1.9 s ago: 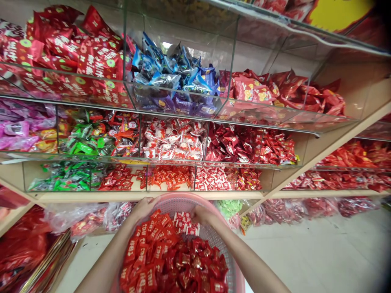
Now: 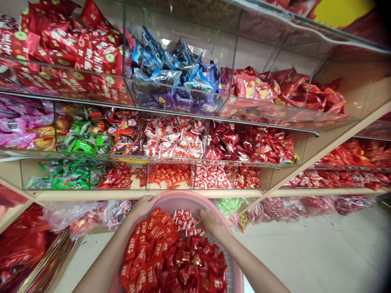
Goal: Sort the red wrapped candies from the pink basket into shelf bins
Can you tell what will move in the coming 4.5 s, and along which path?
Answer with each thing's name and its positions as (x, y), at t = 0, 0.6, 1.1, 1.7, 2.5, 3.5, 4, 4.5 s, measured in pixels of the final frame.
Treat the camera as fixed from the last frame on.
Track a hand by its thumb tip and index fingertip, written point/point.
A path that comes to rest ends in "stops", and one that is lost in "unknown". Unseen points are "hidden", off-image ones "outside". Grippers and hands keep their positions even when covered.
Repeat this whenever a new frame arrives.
pink plastic basket of candies: (178, 247) (178, 243) (178, 246) (173, 247) (175, 241) (175, 240) (177, 234) (178, 236)
red and white wrapped candy: hidden hidden (206, 179) (187, 220) hidden hidden hidden hidden
right hand: (199, 224)/(199, 218) (204, 186)/(201, 183) (204, 184)/(205, 183) (185, 232)/(186, 229) (211, 173)/(215, 171) (196, 215)/(195, 210) (209, 174)/(212, 174) unknown

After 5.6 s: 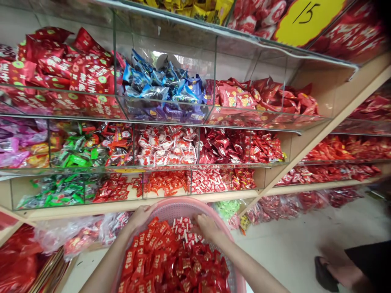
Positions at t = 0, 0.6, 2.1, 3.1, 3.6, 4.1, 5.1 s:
red and white wrapped candy: hidden hidden hidden hidden (209, 176) (189, 217) hidden
right hand: (194, 227)/(195, 221) (213, 181)/(213, 177) (193, 200)/(194, 205) (203, 176)/(204, 175) (209, 175)/(206, 177) (188, 221)/(192, 224) (194, 181)/(196, 176)

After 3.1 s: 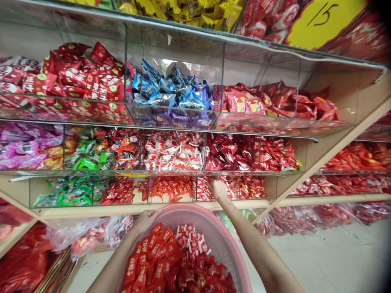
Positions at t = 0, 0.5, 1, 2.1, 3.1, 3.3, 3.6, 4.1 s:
pink plastic basket of candies: (184, 253) (183, 257) (183, 259) (183, 258) (181, 264) (181, 263) (182, 254) (182, 252)
red and white wrapped candy: hidden (215, 183) (193, 224) hidden hidden hidden hidden hidden
right hand: (209, 182)/(210, 181) (215, 182)/(213, 183) (193, 229)/(196, 232) (200, 187)/(201, 181) unknown

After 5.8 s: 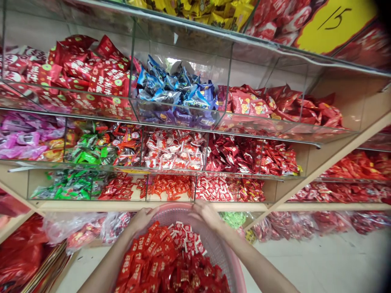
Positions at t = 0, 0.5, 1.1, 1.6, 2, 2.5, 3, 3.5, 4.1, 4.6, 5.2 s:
red and white wrapped candy: hidden hidden (199, 213) (188, 222) hidden hidden hidden hidden hidden hidden hidden
red and white wrapped candy: hidden hidden hidden hidden hidden (214, 187) (202, 215) hidden hidden hidden hidden
red and white wrapped candy: hidden hidden hidden hidden hidden hidden hidden hidden hidden (223, 186) (195, 221)
right hand: (190, 215)/(193, 213) (211, 191)/(214, 191) (202, 217)/(204, 213) (187, 229)/(188, 222) (197, 204)/(199, 203) (210, 193)/(211, 192) (203, 215)/(206, 215) (203, 211)/(203, 214) (216, 187)/(219, 184) (217, 185)/(219, 186) (198, 226)/(195, 221)

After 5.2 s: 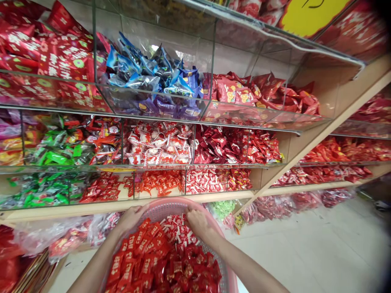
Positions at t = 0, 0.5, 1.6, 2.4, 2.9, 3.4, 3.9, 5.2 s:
left hand: (148, 207)/(147, 216) (148, 206)/(147, 215) (149, 207)/(146, 216) (148, 207)/(149, 211) (149, 206)/(150, 210) (149, 206)/(150, 207) (149, 206)/(149, 213) (148, 207)/(148, 214)
right hand: (189, 220)/(187, 215) (203, 183)/(204, 182) (196, 218)/(195, 214) (204, 191)/(202, 189) (204, 188)/(204, 184) (199, 213)/(199, 210) (196, 196)/(194, 194) (191, 232)/(190, 224)

